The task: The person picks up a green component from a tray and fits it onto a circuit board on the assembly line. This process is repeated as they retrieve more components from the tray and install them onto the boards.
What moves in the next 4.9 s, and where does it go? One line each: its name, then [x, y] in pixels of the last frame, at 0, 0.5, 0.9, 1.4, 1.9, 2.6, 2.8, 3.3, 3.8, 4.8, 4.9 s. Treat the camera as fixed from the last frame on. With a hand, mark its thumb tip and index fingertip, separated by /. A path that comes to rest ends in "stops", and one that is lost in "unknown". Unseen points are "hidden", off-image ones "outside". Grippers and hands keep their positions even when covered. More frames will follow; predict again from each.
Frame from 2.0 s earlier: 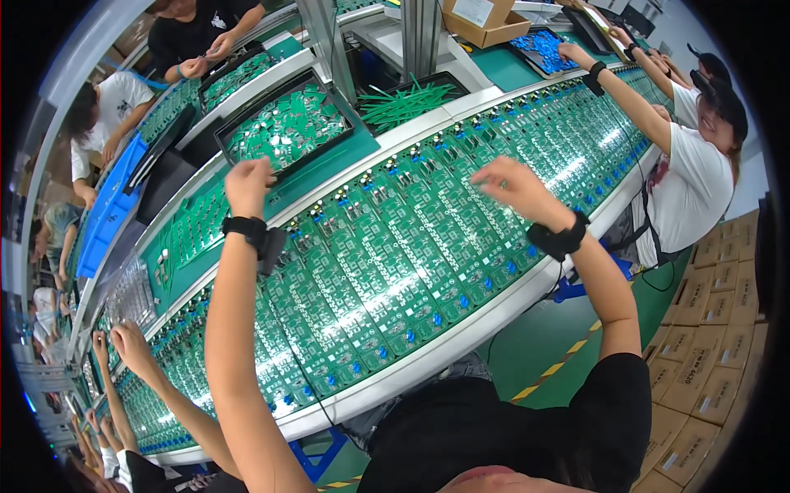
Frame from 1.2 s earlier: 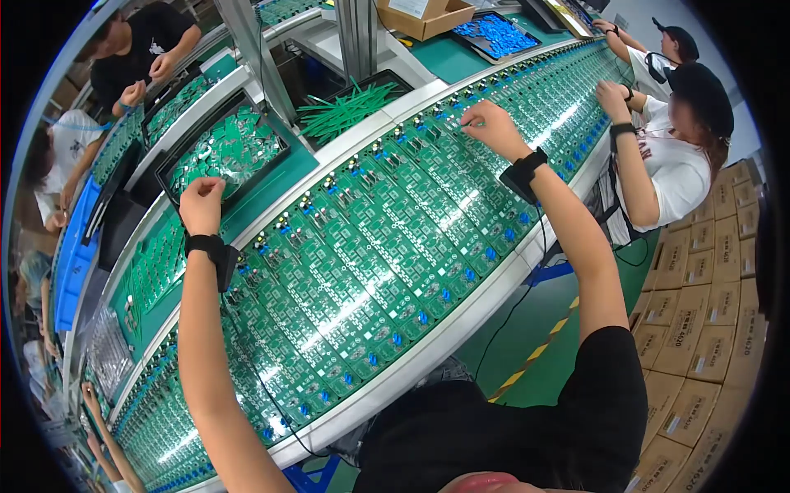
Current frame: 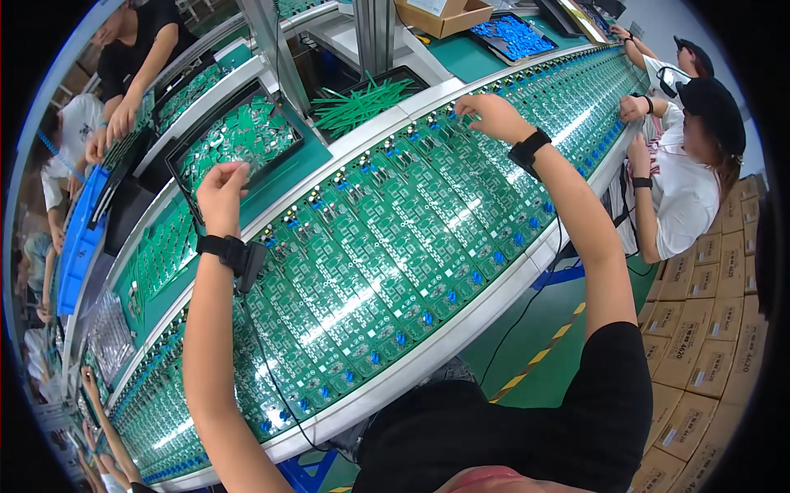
small green circuit component: [244, 170] [365, 170] [428, 161] [474, 123] [460, 118] [455, 116] hidden hidden hidden hidden hidden
small green circuit component: hidden hidden hidden hidden hidden [230, 161] [282, 166] [363, 174] [489, 112] [482, 105] [481, 106]
left hand: [243, 165]/[241, 164] [354, 176]/[358, 174] [316, 176]/[304, 152] [237, 183]/[232, 173] [235, 181]/[231, 177] [234, 161]/[231, 160] [275, 160]/[276, 159] [362, 183]/[367, 183] [228, 178]/[222, 173] [233, 184]/[230, 178] [232, 183]/[229, 178]
right hand: [475, 123]/[463, 110] [377, 170]/[371, 170] [432, 167]/[426, 159] [477, 129]/[476, 120] [470, 121]/[464, 115] [461, 119]/[457, 113] [433, 122]/[431, 107] [373, 173]/[370, 163] [490, 112]/[489, 106] stops

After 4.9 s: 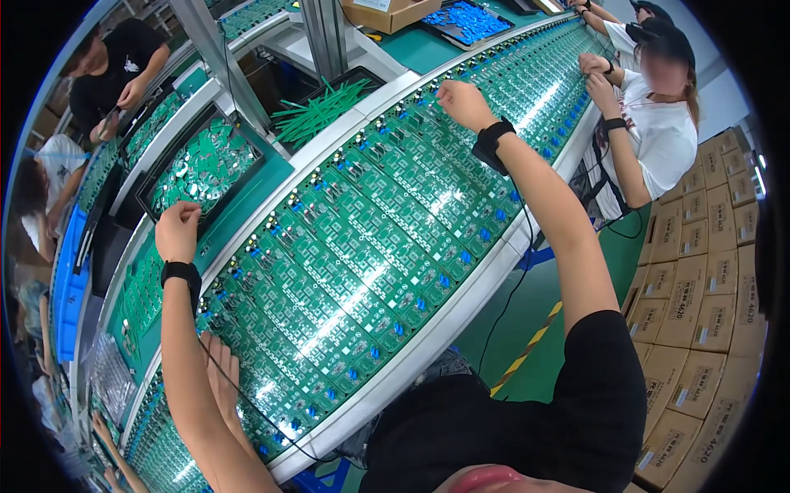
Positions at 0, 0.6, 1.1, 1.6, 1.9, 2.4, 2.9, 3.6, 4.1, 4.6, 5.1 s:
small green circuit component: hidden [190, 198] [192, 200] [268, 195] [312, 191] [438, 95] [434, 99] [428, 94] [426, 94] [422, 93] hidden
small green circuit component: hidden hidden hidden hidden hidden hidden hidden hidden hidden [213, 193] [327, 186]
left hand: [199, 213]/[196, 207] [190, 200]/[190, 195] [191, 201]/[189, 191] [256, 195]/[255, 181] [312, 197]/[311, 181] [204, 196]/[197, 195] [208, 205]/[204, 202] [202, 207]/[201, 205] [197, 209]/[199, 204] [205, 195]/[206, 188] [322, 196]/[321, 186]
right hand: [445, 100]/[442, 97] [443, 98]/[441, 94] [438, 101]/[437, 98] [378, 111]/[386, 108] [315, 201]/[318, 193] [437, 97]/[436, 90] [440, 103]/[438, 100] [437, 97]/[432, 96] [436, 96]/[431, 95] [430, 95]/[429, 94] [338, 186]/[335, 178]

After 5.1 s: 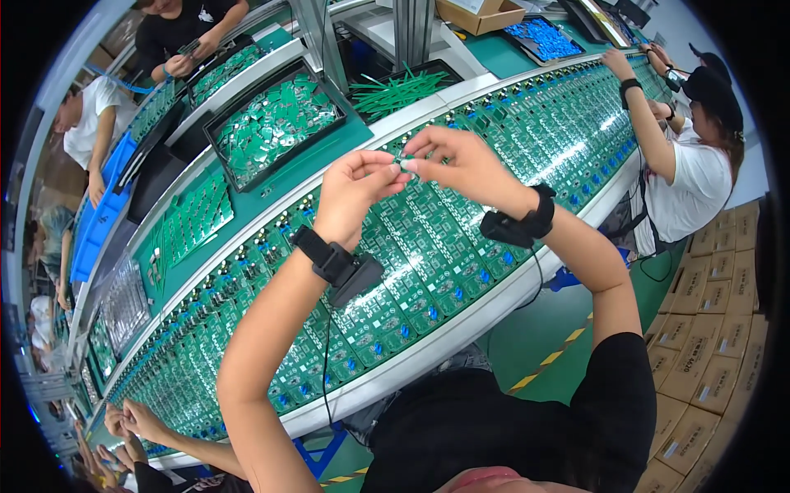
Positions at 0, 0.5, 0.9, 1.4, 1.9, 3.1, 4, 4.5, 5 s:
small green circuit component: [401, 161] [518, 114] [527, 114] [518, 102] [516, 98] [515, 97] [515, 96] [509, 95] hidden
small green circuit component: hidden hidden hidden hidden hidden hidden [273, 135] [291, 129] [385, 136]
left hand: [395, 169]/[394, 160] [291, 148]/[284, 149] [269, 156]/[262, 156] [271, 157]/[263, 158] [274, 152]/[264, 149] [274, 142]/[270, 140] [273, 132]/[269, 130] [288, 132]/[284, 125] [379, 138]/[375, 135]
right hand: [413, 163]/[410, 156] [519, 121]/[516, 115] [531, 117]/[529, 115] [526, 109]/[523, 101] [522, 104]/[518, 100] [524, 100]/[519, 99] [521, 99]/[518, 98] [515, 101]/[514, 100] [448, 112]/[445, 108]

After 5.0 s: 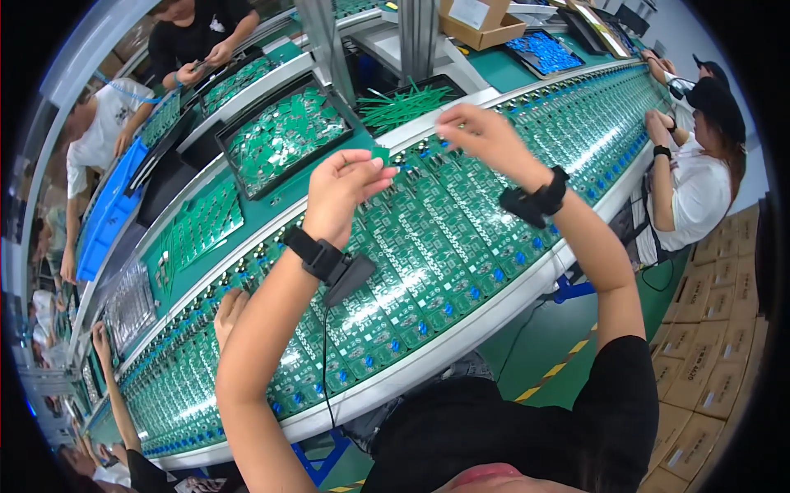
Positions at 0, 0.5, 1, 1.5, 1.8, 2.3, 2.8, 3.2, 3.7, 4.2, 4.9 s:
small green circuit component: [380, 157] [491, 119] [516, 120] [510, 118] [507, 118] [506, 114] hidden hidden hidden hidden hidden
small green circuit component: hidden hidden hidden hidden hidden [280, 146] [338, 137] [417, 153] [536, 120] [530, 107] [528, 108]
left hand: [374, 159]/[371, 156] [371, 169]/[378, 167] [277, 165]/[273, 159] [286, 166]/[283, 161] [289, 162]/[284, 159] [285, 147]/[280, 149] [336, 134]/[336, 139] [410, 161]/[414, 163] [273, 168]/[267, 161] [281, 167]/[278, 166] [275, 170]/[277, 168]
right hand: [443, 133]/[441, 129] [493, 119]/[490, 116] [520, 126]/[518, 120] [518, 122]/[513, 120] [515, 122]/[510, 119] [515, 120]/[510, 117] [508, 118]/[508, 114] [415, 158]/[412, 147] [535, 116]/[536, 116] [532, 108]/[531, 106] [530, 112]/[529, 110]

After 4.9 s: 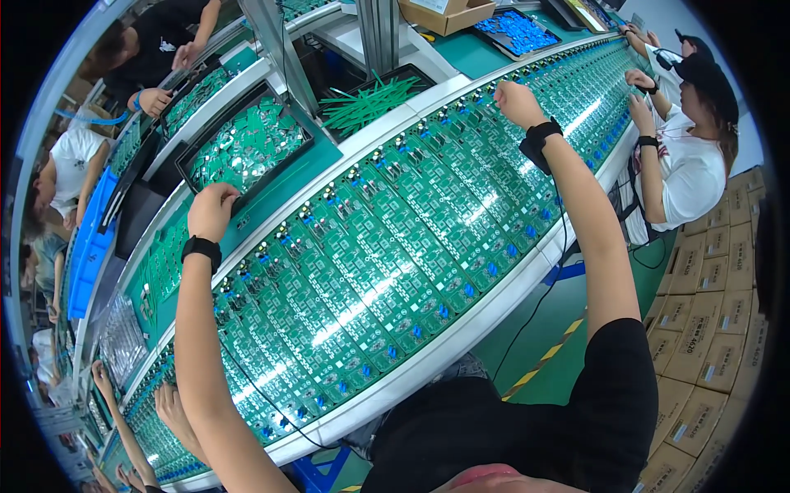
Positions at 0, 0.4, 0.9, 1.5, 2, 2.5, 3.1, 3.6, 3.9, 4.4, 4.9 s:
small green circuit component: hidden [228, 190] [228, 182] [236, 184] [291, 175] [346, 172] [369, 168] [384, 182] [402, 165] [491, 105] [487, 100]
left hand: [231, 197]/[234, 194] [232, 190]/[229, 189] [231, 183]/[228, 181] [237, 186]/[234, 183] [276, 177]/[280, 174] [341, 175]/[339, 168] [356, 168]/[365, 163] [377, 183]/[373, 168] [368, 174]/[364, 163] [255, 177]/[250, 173] [255, 172]/[250, 172]
right hand: [499, 101]/[498, 99] [502, 99]/[498, 97] [498, 96]/[496, 95] [496, 102]/[494, 97] [488, 95]/[492, 91] [357, 171]/[353, 173] [379, 175]/[380, 163] [399, 190]/[394, 169] [416, 164]/[412, 155] [494, 109]/[493, 102] [493, 106]/[491, 101]

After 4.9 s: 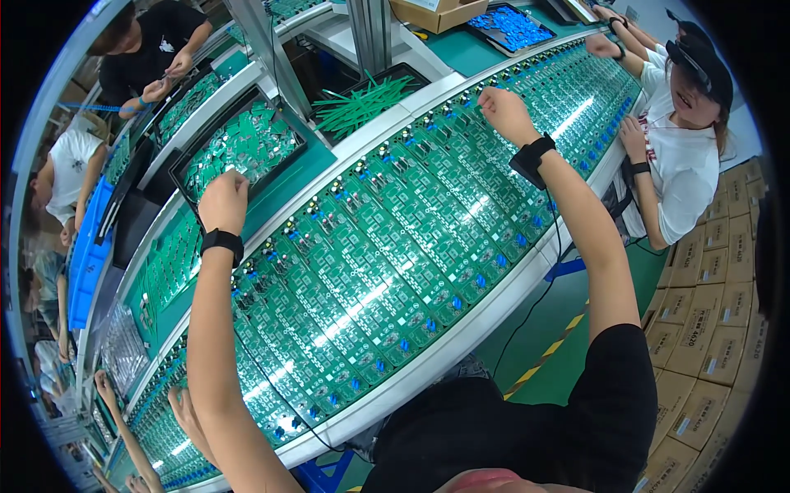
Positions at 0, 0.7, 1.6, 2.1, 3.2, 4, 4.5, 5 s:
small green circuit component: hidden hidden [369, 170] hidden [478, 61] [570, 49] [521, 69] [511, 72]
small green circuit component: hidden hidden hidden hidden hidden [249, 146] [272, 186] [307, 277]
left hand: [244, 183]/[239, 184] [244, 182]/[238, 185] [364, 175]/[363, 179] [440, 230]/[446, 236] [346, 271]/[349, 240] [251, 153]/[240, 149] [272, 191]/[272, 179] [312, 286]/[310, 269]
right hand: [486, 108]/[483, 102] [479, 103]/[477, 99] [381, 174]/[372, 160] [427, 120]/[414, 108] [487, 59]/[477, 49] [580, 61]/[576, 47] [527, 75]/[524, 67] [518, 80]/[513, 74]

